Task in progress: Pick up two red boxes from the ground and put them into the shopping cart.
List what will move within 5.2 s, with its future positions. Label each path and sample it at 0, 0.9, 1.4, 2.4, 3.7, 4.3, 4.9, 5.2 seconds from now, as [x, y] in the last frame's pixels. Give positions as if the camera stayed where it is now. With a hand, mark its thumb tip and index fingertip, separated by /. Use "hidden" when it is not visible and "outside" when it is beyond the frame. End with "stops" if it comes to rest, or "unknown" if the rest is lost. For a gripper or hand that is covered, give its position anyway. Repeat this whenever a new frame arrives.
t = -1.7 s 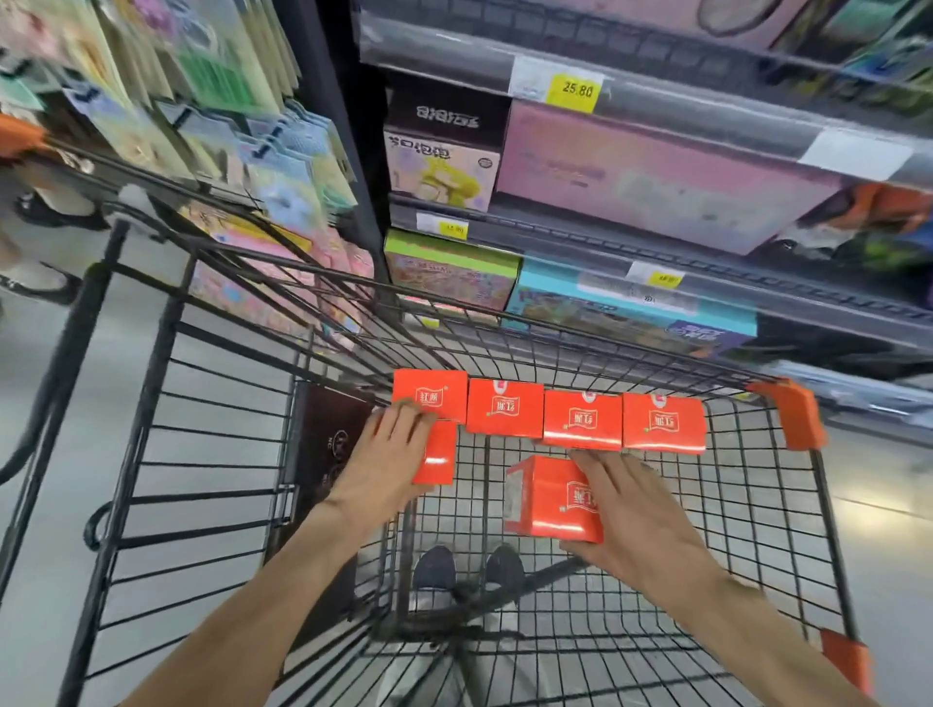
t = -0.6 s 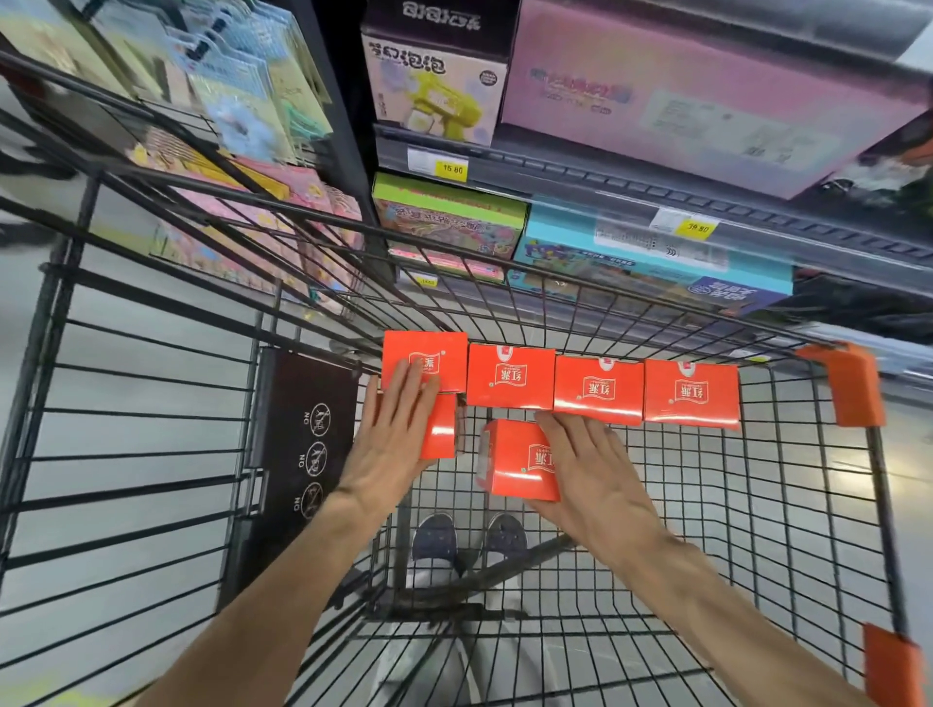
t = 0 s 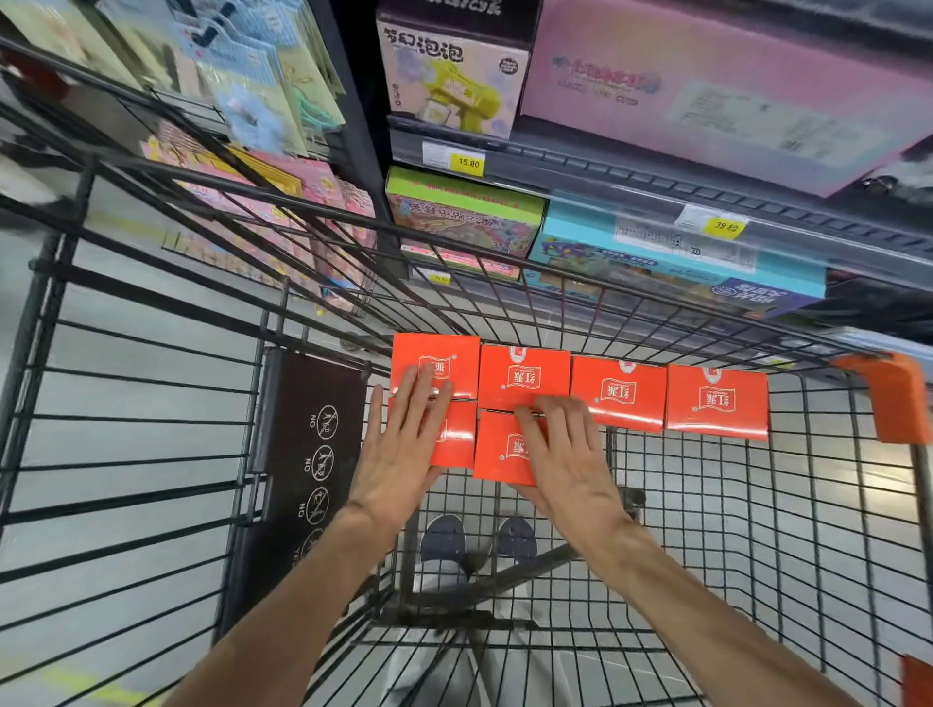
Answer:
left hand: [436, 464]/[439, 377] [458, 478]/[453, 384] [817, 472]/[907, 265] unknown
right hand: [517, 487]/[532, 406] [512, 493]/[518, 413] outside unknown

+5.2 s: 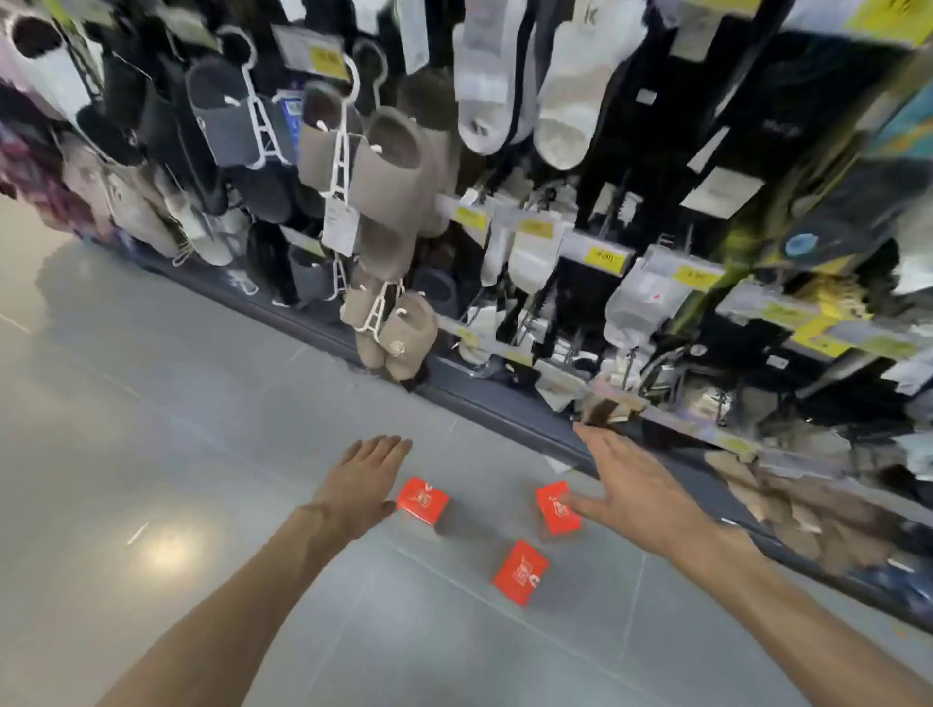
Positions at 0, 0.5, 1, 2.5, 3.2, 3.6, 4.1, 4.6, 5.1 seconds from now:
red box: [423, 503] [423, 503] [427, 506] [493, 451] hidden hidden hidden hidden hidden
red box: [558, 509] [558, 509] [547, 506] [653, 505] hidden hidden hidden hidden hidden
left hand: [394, 494]/[406, 431] [415, 535]/[430, 480] [425, 529]/[435, 491] [495, 502]/[505, 416] unknown
right hand: [560, 492]/[579, 419] [512, 540]/[525, 493] [524, 515]/[544, 478] [667, 547]/[696, 472] unknown

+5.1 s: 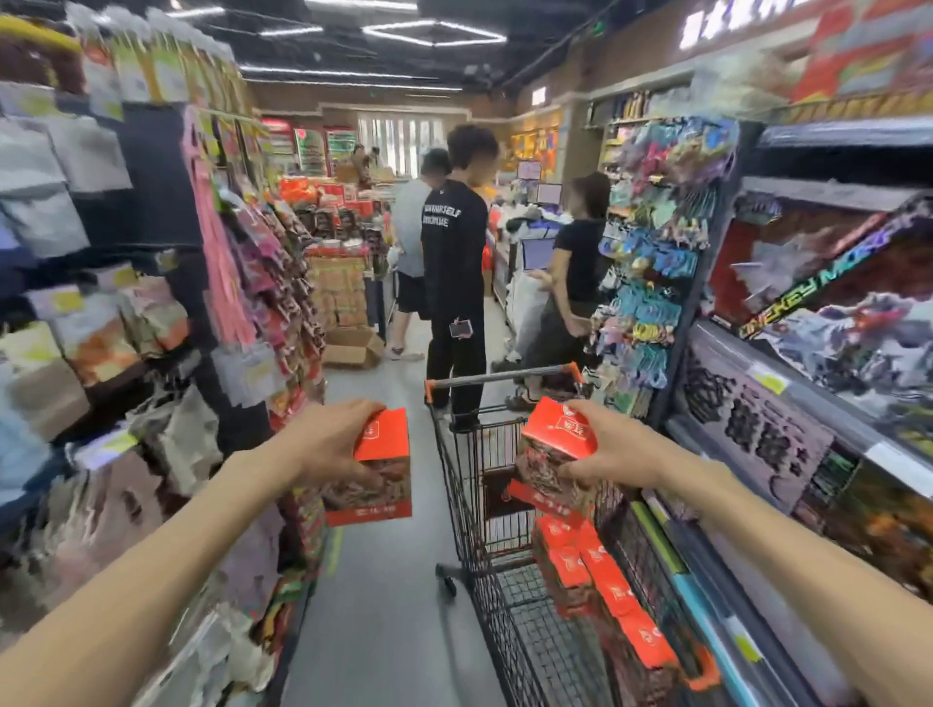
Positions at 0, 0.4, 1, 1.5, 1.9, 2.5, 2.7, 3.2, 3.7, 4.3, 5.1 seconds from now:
red box: [370, 466] [430, 361] [488, 322] [566, 373] [603, 459] [598, 568] [604, 585] [592, 602] [590, 597] stops
red box: [557, 459] [551, 371] [557, 337] [609, 376] [629, 459] [622, 552] [621, 566] [615, 593] [609, 607] [608, 620] [606, 570]
left hand: [385, 485]/[385, 408] [441, 374]/[443, 325] [490, 332]/[509, 304] [560, 382]/[594, 361] [589, 467]/[631, 453] [583, 578]/[620, 568] [588, 593]/[621, 581] [570, 601]/[611, 587] [574, 598]/[609, 580] [571, 600]/[609, 583] [622, 552]/[657, 551]
right hand: [560, 471]/[564, 418] [551, 379]/[560, 347] [560, 349]/[583, 324] [616, 404]/[662, 386] [626, 494]/[678, 492] [603, 569]/[651, 596] [600, 581]/[645, 605] [592, 627]/[635, 617] [595, 654]/[625, 628] [592, 677]/[609, 646] [635, 599]/[665, 610]

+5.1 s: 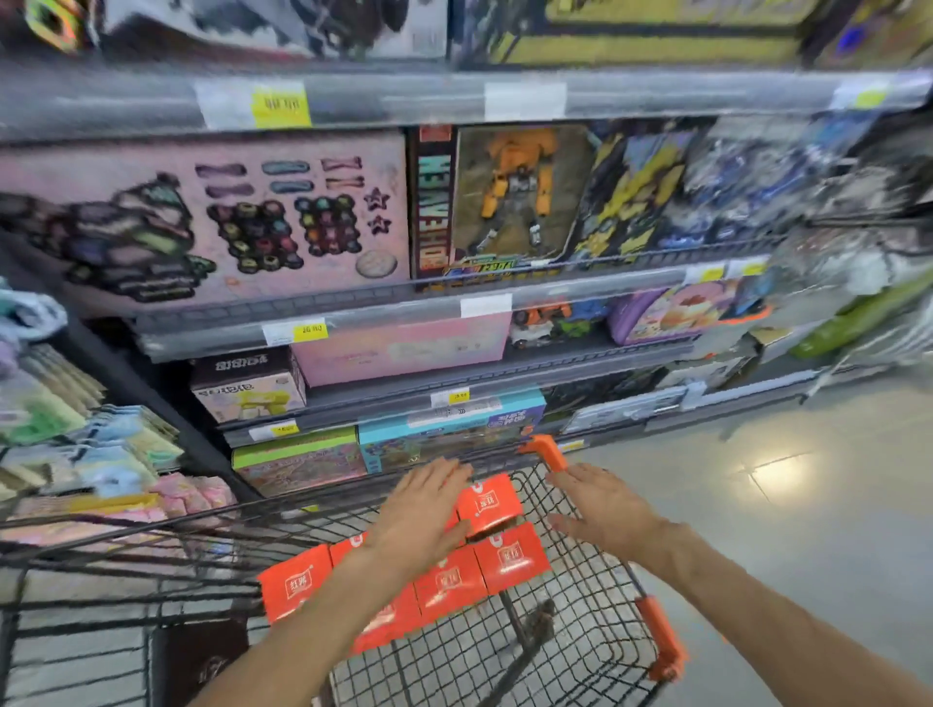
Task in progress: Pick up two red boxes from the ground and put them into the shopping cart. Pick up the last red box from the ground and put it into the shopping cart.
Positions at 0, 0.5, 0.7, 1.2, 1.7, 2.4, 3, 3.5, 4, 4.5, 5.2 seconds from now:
left hand: [472, 519]/[470, 460] [892, 379]/[824, 275] outside outside outside outside outside outside outside outside outside
right hand: [548, 515]/[545, 474] outside outside unknown

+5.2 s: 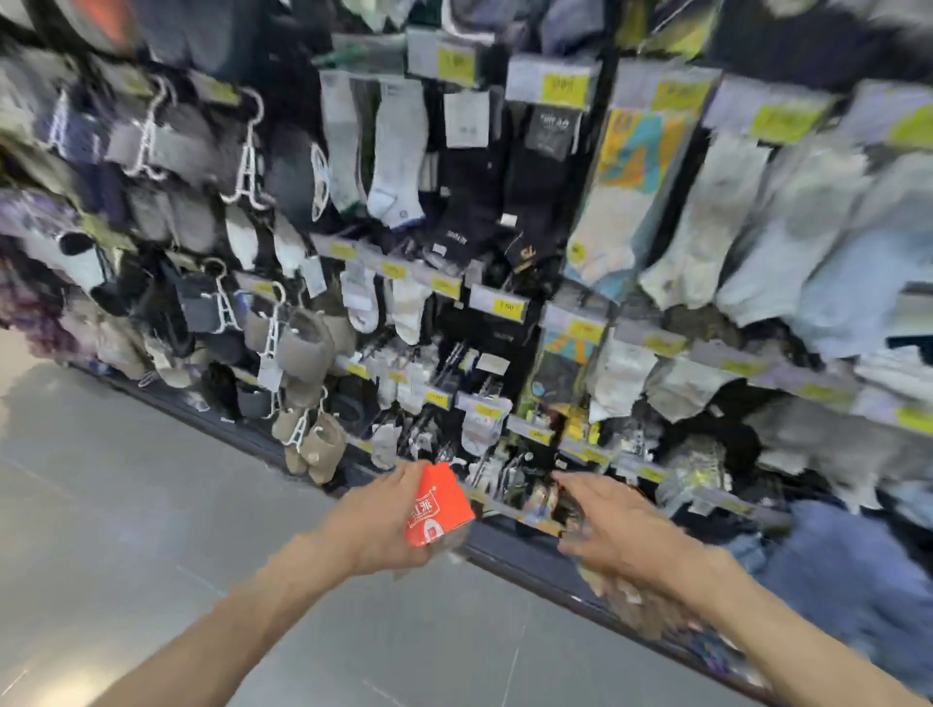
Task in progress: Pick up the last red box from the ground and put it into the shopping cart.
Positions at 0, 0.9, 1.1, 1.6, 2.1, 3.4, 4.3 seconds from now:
red box: [436, 509] outside outside hidden hidden hidden hidden
left hand: [454, 550]/[430, 465] outside outside unknown
right hand: [555, 538]/[555, 464] outside unknown

